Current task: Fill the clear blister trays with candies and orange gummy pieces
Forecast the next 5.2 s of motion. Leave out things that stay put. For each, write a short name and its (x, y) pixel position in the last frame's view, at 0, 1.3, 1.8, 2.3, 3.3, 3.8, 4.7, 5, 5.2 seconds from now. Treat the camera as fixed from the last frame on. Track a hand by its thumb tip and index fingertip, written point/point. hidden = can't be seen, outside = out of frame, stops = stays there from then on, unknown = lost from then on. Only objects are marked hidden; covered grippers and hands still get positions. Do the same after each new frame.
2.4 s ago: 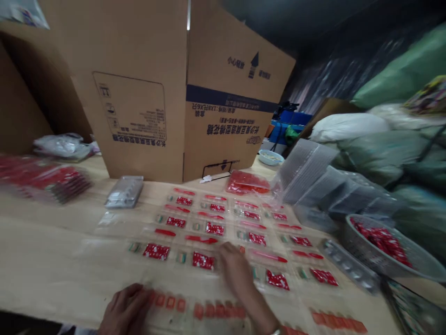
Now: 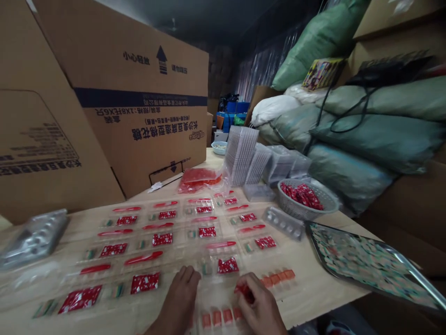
small bunch of orange gummies: (242, 289) hidden (183, 311) (182, 311) (216, 260) (212, 268) (179, 304) (176, 314) (181, 308)

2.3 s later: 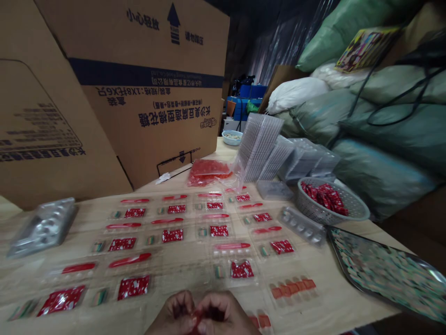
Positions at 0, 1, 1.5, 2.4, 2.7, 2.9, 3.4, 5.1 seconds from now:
small bunch of orange gummies: (196, 322) (231, 266) (226, 274) (192, 311) (189, 322) (194, 316) (207, 302) hidden
orange gummy piece: hidden hidden hidden hidden hidden (190, 301) (191, 267) (185, 272)
right hand: (197, 329)/(194, 320) (221, 257)/(220, 259) (224, 268)/(222, 263) (196, 312)/(196, 309) (196, 323)/(191, 320) (192, 306)/(188, 300) (199, 267)/(197, 266) (186, 307)/(184, 309)

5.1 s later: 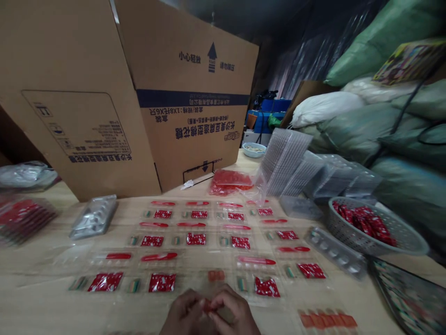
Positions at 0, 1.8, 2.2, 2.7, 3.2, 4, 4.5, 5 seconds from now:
small bunch of orange gummies: hidden (223, 268) (202, 290) (200, 331) (179, 300) (179, 308) (195, 325) (189, 315)
orange gummy piece: (206, 304) (228, 225) (220, 241) (206, 270) stops
orange gummy piece: hidden hidden hidden (203, 315) (201, 296) (199, 271) stops
left hand: (207, 296)/(206, 307) (219, 259)/(213, 244) (205, 282)/(203, 278) (204, 317)/(200, 321) (180, 301)/(182, 288) (189, 300)/(192, 296) unknown
right hand: (211, 309)/(210, 310) (228, 220)/(230, 221) (217, 276)/(212, 268) (206, 326)/(204, 317) (197, 278)/(197, 287) (196, 299)/(199, 298) (199, 323)/(200, 321) (189, 304)/(195, 305)

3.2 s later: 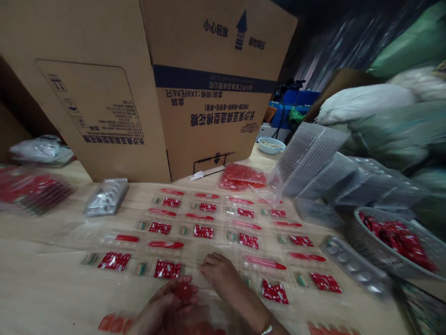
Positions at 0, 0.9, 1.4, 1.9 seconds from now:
small bunch of orange gummies: (184, 291) (184, 300) (199, 318) (194, 308)
orange gummy piece: (208, 293) (206, 266) stops
left hand: (186, 294)/(188, 280) (196, 296)/(198, 291) unknown
right hand: (202, 270)/(202, 280) (203, 295)/(205, 294) (204, 318)/(204, 314) (195, 299)/(200, 300)

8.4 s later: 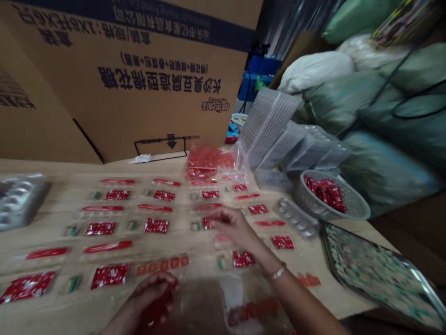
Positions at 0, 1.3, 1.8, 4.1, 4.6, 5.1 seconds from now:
stack of red-orange gummies: hidden hidden outside hidden (165, 325) (175, 308)
right hand: (211, 220)/(210, 218) (181, 298)/(178, 301) (176, 334)/(164, 328) unknown

